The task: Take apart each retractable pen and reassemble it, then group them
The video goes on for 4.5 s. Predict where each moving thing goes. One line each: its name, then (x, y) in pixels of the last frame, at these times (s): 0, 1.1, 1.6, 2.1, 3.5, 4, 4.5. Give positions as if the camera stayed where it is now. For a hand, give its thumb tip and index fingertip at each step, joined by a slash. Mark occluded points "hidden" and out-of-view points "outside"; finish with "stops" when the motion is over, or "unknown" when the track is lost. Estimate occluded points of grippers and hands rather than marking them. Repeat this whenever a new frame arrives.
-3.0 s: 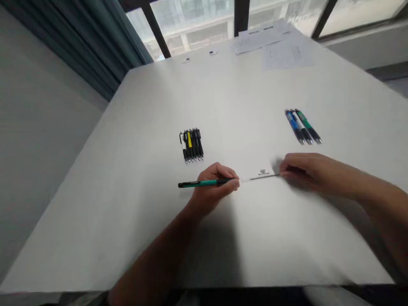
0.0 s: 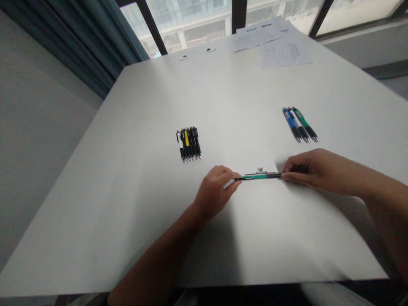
green retractable pen with black grip: (258, 177) (258, 175) (258, 176) (258, 175) (255, 202) (249, 205) (252, 206)
thin ink refill: (259, 173) (259, 173) (259, 173) (259, 173) (261, 172) (264, 171) (289, 176)
left hand: (239, 181)/(241, 179) (234, 181)/(236, 176) (235, 182)/(237, 178) (235, 181)/(237, 179) (265, 211)/(262, 201) (258, 213)/(253, 203) (258, 216)/(256, 206)
right hand: (280, 177)/(287, 182) (282, 178)/(289, 180) (282, 178)/(288, 180) (281, 176)/(288, 180) (278, 182)/(280, 178) (279, 180)/(286, 181) (300, 160)/(301, 164)

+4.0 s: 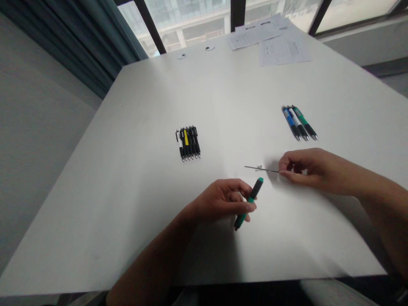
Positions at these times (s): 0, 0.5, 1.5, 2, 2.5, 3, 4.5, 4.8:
green retractable pen with black grip: (249, 203) (251, 204) (254, 206) (254, 203) (254, 203) (253, 200) (254, 200) (254, 196)
thin ink refill: (263, 169) (289, 174) (308, 162) (284, 174) (275, 181) hidden hidden hidden
left hand: (257, 211)/(253, 202) (258, 214)/(256, 205) (259, 218)/(262, 207) (259, 214)/(263, 202) (260, 213)/(264, 203) (262, 208)/(261, 200) (264, 209)/(262, 199) (262, 207)/(260, 197)
right hand: (279, 178)/(286, 179) (299, 158)/(301, 161) (326, 144)/(320, 143) (292, 168)/(290, 167) (275, 182)/(276, 181) (272, 179)/(279, 186) (274, 175)/(279, 181) (273, 172)/(278, 181)

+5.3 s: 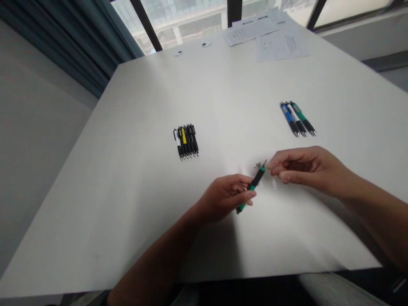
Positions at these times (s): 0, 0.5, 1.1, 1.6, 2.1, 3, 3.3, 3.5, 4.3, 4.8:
green retractable pen with black grip: (251, 189) (252, 186) (247, 194) (253, 199) stops
thin ink refill: (265, 163) (263, 165) (255, 160) (274, 174) (278, 178) (277, 177) (274, 175) (273, 175) hidden hidden
small pen spring: (257, 167) (260, 168) (262, 169) (280, 168) (281, 175) (277, 177) (274, 176) (273, 176) hidden hidden
silver cone pen tip: (258, 164) (258, 164) (258, 164) (258, 164) (258, 164) (258, 164) (280, 158) (283, 164) (277, 171) (275, 177)
left hand: (258, 197)/(256, 190) (256, 195)/(259, 188) (250, 203)/(255, 189) (259, 208)/(261, 199) (260, 210)/(264, 200) (258, 208)/(263, 199) (259, 206)/(261, 199) (256, 205)/(260, 198) (258, 204)/(261, 197) (261, 205)/(259, 200)
right hand: (275, 176)/(271, 172) (267, 166)/(265, 168) (268, 170)/(267, 172) (286, 167)/(286, 166) (284, 175)/(284, 175) (263, 172)/(252, 164) (277, 164)/(273, 160) (286, 167)/(281, 159) (278, 176)/(274, 167) (274, 182)/(272, 181)

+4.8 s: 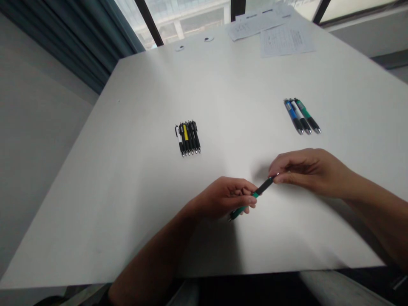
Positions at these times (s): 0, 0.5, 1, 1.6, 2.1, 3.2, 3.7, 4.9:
green retractable pen with black grip: (254, 196) (255, 196) (256, 198) (244, 187) (236, 183) (221, 172) (222, 175) (282, 118)
silver cone pen tip: (275, 176) (277, 176) (276, 184) (271, 193) (266, 203) (244, 199) (244, 206) hidden
left hand: (261, 205)/(259, 199) (261, 206)/(262, 200) (261, 207)/(262, 201) (248, 188)/(254, 183) (238, 173)/(245, 162) (241, 170)/(229, 139) (243, 175)/(233, 144) (235, 163)/(226, 151)
right hand: (274, 181)/(273, 180) (274, 183)/(274, 180) (271, 183)/(293, 192) (265, 181)/(294, 190) (256, 187)/(255, 198) (244, 192)/(237, 190) (243, 196)/(240, 197) (291, 137)/(294, 146)

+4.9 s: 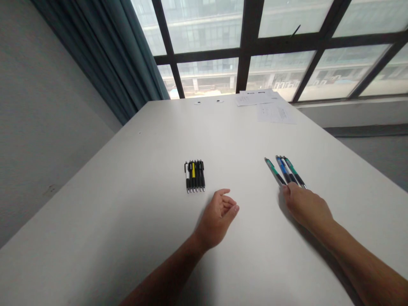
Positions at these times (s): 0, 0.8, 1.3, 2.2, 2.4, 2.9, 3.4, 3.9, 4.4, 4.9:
black retractable pen: (200, 175) (200, 175) (201, 175) (251, 200) (248, 198) (247, 199) (246, 198) (248, 201) (249, 201) (257, 224)
left hand: (238, 206)/(230, 193) (209, 192)/(206, 178) (207, 193)/(208, 187) (231, 211)/(232, 210) (231, 209)/(229, 207) (227, 205)/(224, 201) (224, 199)/(221, 200) (225, 197)/(222, 205) (224, 196)/(224, 209) (254, 253)/(257, 244)
right hand: (284, 187)/(288, 196) (278, 190)/(287, 200) (273, 194)/(286, 205) (269, 201)/(267, 195) (268, 202)/(269, 202) (270, 200)/(270, 198) (270, 200)/(270, 203) (270, 198)/(275, 214) (270, 199)/(280, 220) (268, 201)/(275, 221)

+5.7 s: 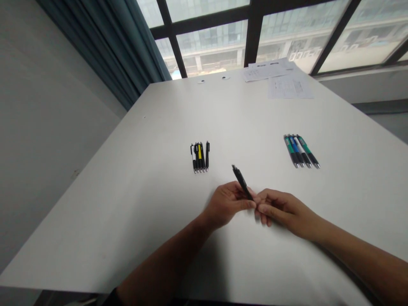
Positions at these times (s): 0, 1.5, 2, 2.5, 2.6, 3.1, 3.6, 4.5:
black retractable pen: (244, 184) (235, 229) (232, 215) (232, 215) (234, 214) (233, 213) (230, 210) (225, 203)
left hand: (260, 208)/(252, 198) (261, 220)/(247, 222) (257, 212)/(243, 222) (259, 214)/(245, 223) (258, 213)/(244, 222) (259, 215)/(246, 223) (256, 209)/(250, 219) (249, 200)/(253, 209)
right hand: (258, 206)/(255, 210) (262, 214)/(273, 230) (261, 214)/(261, 211) (260, 209)/(262, 216) (260, 212)/(263, 212) (260, 209)/(262, 215) (262, 212)/(268, 211) (264, 199)/(258, 190)

